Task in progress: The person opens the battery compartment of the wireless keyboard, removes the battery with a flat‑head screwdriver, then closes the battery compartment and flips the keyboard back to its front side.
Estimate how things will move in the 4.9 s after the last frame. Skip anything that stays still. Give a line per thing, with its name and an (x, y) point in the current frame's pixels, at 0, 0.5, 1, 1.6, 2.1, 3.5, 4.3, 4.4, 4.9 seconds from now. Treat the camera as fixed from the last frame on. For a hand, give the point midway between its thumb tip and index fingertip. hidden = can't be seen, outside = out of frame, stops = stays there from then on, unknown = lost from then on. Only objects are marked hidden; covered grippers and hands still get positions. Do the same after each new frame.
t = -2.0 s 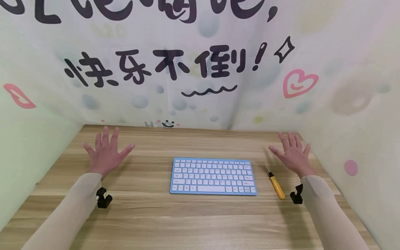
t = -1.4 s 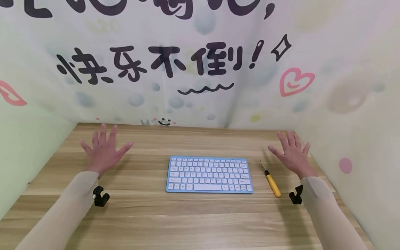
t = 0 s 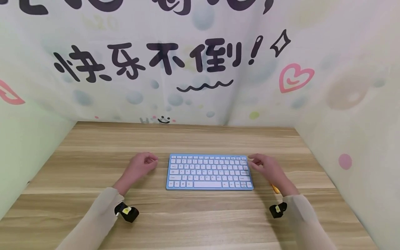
blue wireless keyboard with white keys: (209, 172) (209, 172) (209, 172) (209, 171) (209, 171) (211, 164) (210, 160) stops
left hand: (157, 161) (165, 166) (169, 166) (169, 166) (169, 166) (170, 158) (168, 149) (168, 149) (166, 146)

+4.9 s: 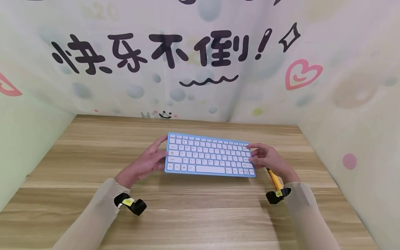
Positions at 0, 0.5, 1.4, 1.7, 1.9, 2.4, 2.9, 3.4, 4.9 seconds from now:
blue wireless keyboard with white keys: (209, 155) (209, 152) (206, 146) (205, 145) (206, 145) (203, 142) (202, 142) (200, 141) (195, 137)
left hand: (168, 142) (168, 138) (166, 130) (166, 127) (167, 127) (167, 123) (168, 122) (168, 120) (175, 115)
right hand: (247, 153) (245, 152) (240, 150) (240, 150) (239, 150) (235, 152) (230, 153) (214, 159) (199, 158)

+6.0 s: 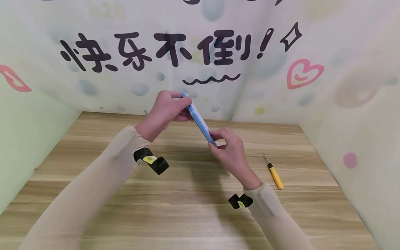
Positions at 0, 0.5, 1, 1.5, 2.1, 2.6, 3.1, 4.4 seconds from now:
blue wireless keyboard with white keys: (203, 127) (208, 132) (210, 130) (209, 128) (211, 122) (215, 116) (224, 107) (233, 102)
left hand: (192, 101) (199, 95) (206, 84) (211, 92) (207, 113) (199, 130) (199, 144) (202, 141)
right hand: (208, 139) (210, 133) (215, 128) (219, 125) (223, 121) (227, 116) (237, 108) (249, 106)

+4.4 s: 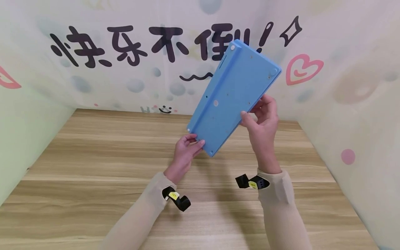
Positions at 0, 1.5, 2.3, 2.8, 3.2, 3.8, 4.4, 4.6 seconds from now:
blue wireless keyboard with white keys: (231, 99) (219, 120) (213, 138) (209, 144) (208, 147) (208, 153) (206, 158) (206, 159)
left hand: (200, 139) (178, 144) (169, 147) (166, 146) (166, 145) (168, 151) (167, 155) (168, 156)
right hand: (248, 103) (257, 106) (254, 120) (249, 131) (248, 140) (246, 149) (243, 156) (242, 157)

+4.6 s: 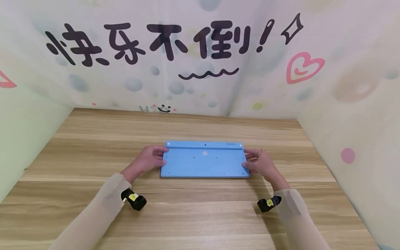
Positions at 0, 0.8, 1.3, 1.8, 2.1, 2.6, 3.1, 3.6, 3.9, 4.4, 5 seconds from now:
left hand: (167, 156) (167, 157) (168, 158) (167, 157) (168, 153) (183, 146) (202, 140) (216, 140) (221, 141) (226, 142) (230, 147)

